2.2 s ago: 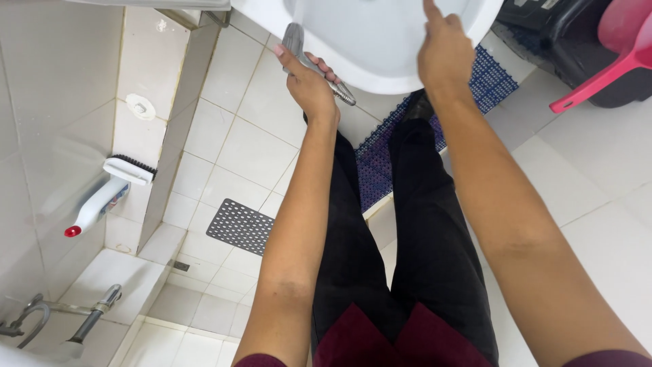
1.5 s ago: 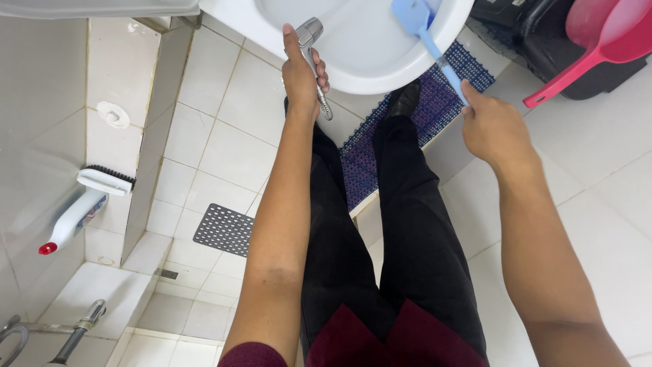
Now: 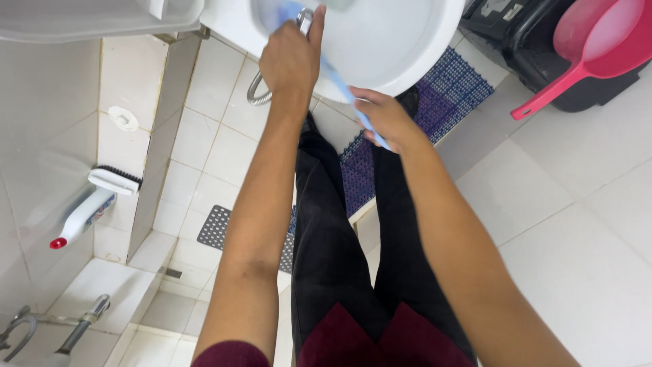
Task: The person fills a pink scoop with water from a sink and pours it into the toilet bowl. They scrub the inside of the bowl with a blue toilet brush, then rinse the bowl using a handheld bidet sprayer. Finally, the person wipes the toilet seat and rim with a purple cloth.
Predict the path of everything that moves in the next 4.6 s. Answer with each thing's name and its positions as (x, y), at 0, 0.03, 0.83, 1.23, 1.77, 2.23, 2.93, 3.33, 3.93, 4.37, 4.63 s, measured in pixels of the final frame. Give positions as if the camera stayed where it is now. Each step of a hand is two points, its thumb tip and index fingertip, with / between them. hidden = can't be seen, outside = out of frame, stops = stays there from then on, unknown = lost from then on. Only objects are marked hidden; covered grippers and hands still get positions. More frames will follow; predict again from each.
chrome bidet sprayer: (304, 25) (301, 29) (288, 27) (289, 34) (321, 24) (319, 30) (281, 23) (275, 24) (269, 17) (312, 114) (230, 250)
blue toilet brush: (331, 73) (325, 80) (317, 13) (385, 26) outside outside outside outside (300, 28) (391, 59) (365, 92)
left hand: (325, 15)/(303, 52) (323, 18)/(301, 54) (314, 28)/(291, 47) (310, 37)/(292, 53) (339, 36)/(321, 50) (336, 35)/(318, 50) (304, 27)/(287, 50) (296, 30)/(281, 52) (296, 23)/(277, 35) (308, 125)/(304, 101) (242, 213)/(237, 196)
right hand: (359, 104)/(352, 92) (349, 98)/(341, 87) (337, 44)/(327, 31) (419, 56)/(409, 42) (451, 24)/(444, 8) (465, 15)/outside (356, 30)/(353, 20) (340, 15)/(339, 1) (326, 52)/(320, 38) (401, 139)/(405, 122) (385, 168)/(390, 149)

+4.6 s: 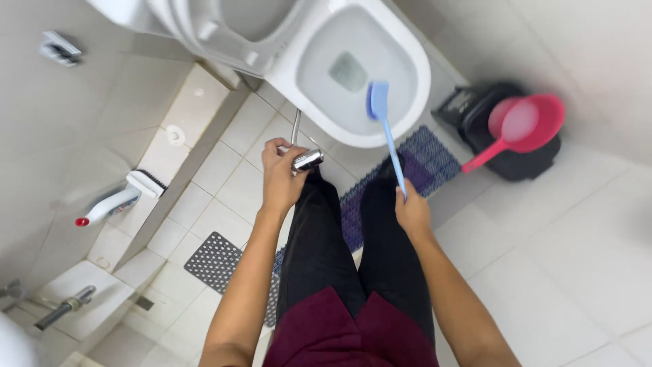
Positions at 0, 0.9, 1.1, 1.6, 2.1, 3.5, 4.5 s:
chrome bidet sprayer: (307, 160) outside outside outside outside stops
blue toilet brush: (388, 136) (241, 166) (244, 163) (251, 160) (274, 138) outside outside
left hand: (304, 171)/(308, 153) outside outside outside (272, 166)/(260, 136) (127, 105)/(123, 83) (88, 60)/(83, 43)
right hand: (398, 189)/(403, 179) (270, 199)/(278, 191) (266, 200)/(276, 192) (268, 193)/(273, 183) (290, 120)/(274, 135) outside outside

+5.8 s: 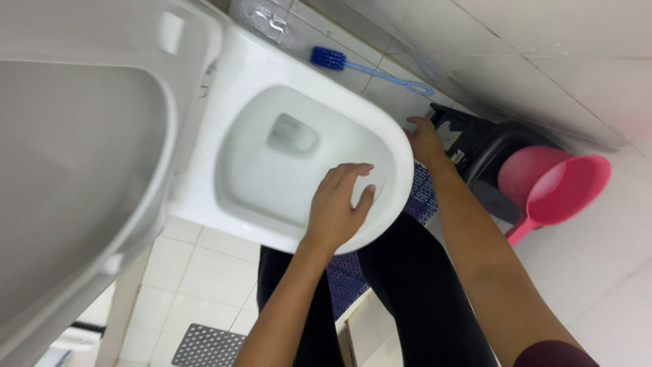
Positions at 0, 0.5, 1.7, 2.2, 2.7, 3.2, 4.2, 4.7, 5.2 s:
blue toilet brush: (371, 71) (367, 88) (340, 144) (277, 13) outside outside hidden hidden hidden
purple striped cloth: (50, 197) (50, 197) (50, 197) (50, 197) (50, 197) (50, 197) outside (443, 241) (374, 343)
left hand: (371, 188)/(369, 168) (383, 205)/(386, 187) (379, 200)/(364, 163) (377, 224)/(370, 194) (365, 213)/(356, 185) (361, 212)/(351, 185) (336, 244)/(340, 233) outside outside
right hand: (401, 131)/(410, 120) (383, 130)/(384, 114) (381, 165)/(377, 147) (297, 25)/(308, 35) outside (265, 1)/(287, 22) outside (459, 197)/(453, 182) (389, 229)/(379, 216)

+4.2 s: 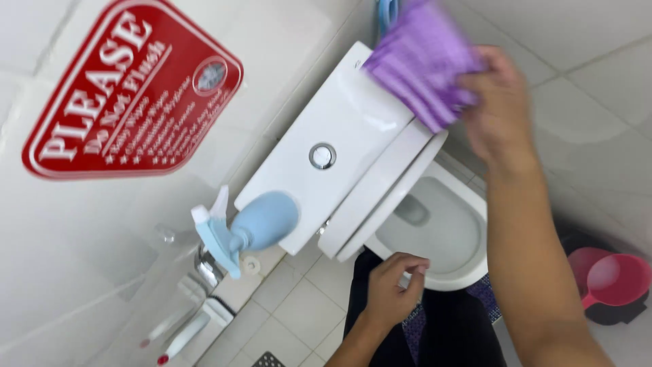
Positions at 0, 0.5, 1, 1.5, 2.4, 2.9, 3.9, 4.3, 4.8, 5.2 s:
purple striped cloth: (425, 63) (507, 254) (450, 271) (466, 269) (458, 254) (454, 253) (466, 262) (477, 303) (420, 301) (404, 263)
light blue spray bottle: (255, 224) (255, 224) (255, 224) (255, 224) (255, 224) (255, 224) (255, 224) (137, 157) (253, 295) (324, 256)
left hand: (419, 268)/(424, 260) (309, 46)/(310, 59) (324, 20)/(305, 31) (293, 15)/(283, 33) (286, 11)/(273, 29) (282, 14)/(276, 32) (236, 209)/(166, 192) (149, 157)/outside (238, 322)/(191, 288) (331, 265)/(325, 238)
right hand: (463, 81)/(462, 56) (527, 259)/(524, 246) (465, 268)/(457, 256) (478, 262)/(470, 255) (469, 246)/(458, 239) (465, 245)/(454, 237) (477, 251)/(466, 243) (491, 302)/(484, 291) (436, 300)/(432, 293) (423, 259)/(413, 251)

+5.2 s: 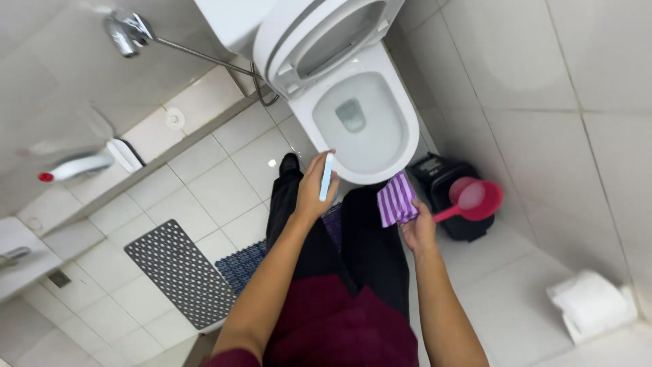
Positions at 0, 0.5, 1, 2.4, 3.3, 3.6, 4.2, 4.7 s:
purple striped cloth: (397, 200) (355, 45) (344, 41) (407, 160) (377, 128) (343, 165) (325, 150) (283, 102)
light blue spray bottle: (326, 178) (319, 180) (313, 172) (328, 185) (319, 189) (298, 198) (276, 196) (266, 193)
left hand: (335, 176)/(333, 150) (324, 172)/(321, 149) (318, 170)/(317, 149) (334, 184)/(340, 166) (323, 188)/(323, 168) (304, 195)/(298, 174) (280, 190)/(274, 171) (269, 189)/(262, 171)
right hand: (416, 197)/(407, 192) (350, 62)/(354, 47) (344, 27)/(350, 33) (393, 158)/(425, 157) (373, 122)/(397, 122) (348, 158)/(362, 172) (319, 167)/(320, 141) (276, 109)/(297, 95)

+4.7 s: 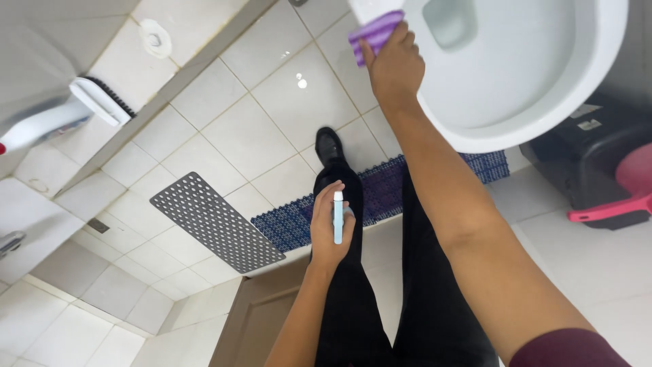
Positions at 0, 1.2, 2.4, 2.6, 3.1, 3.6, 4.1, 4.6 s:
purple striped cloth: (375, 37) (410, 23) (504, 26) (438, 5) (510, 179) (478, 145) outside (587, 228)
light blue spray bottle: (340, 216) (332, 202) (349, 225) (348, 218) (353, 226) (394, 203) (484, 62) (443, 267)
white toilet lid: outside outside outside outside outside outside outside (534, 113)
white toilet seat: outside outside outside outside outside outside outside (510, 106)
left hand: (346, 211)/(340, 185) (336, 197)/(330, 164) (354, 219)/(353, 188) (351, 215)/(353, 184) (359, 222)/(362, 192) (402, 182)/(386, 148) (586, 14)/outside (471, 274)/(464, 244)
right hand: (361, 49)/(401, 27) (410, 39)/(412, 2) (514, 12)/(518, 3) (429, 32)/outside (497, 197)/(489, 172) (486, 135)/(487, 119) outside outside/(612, 177)

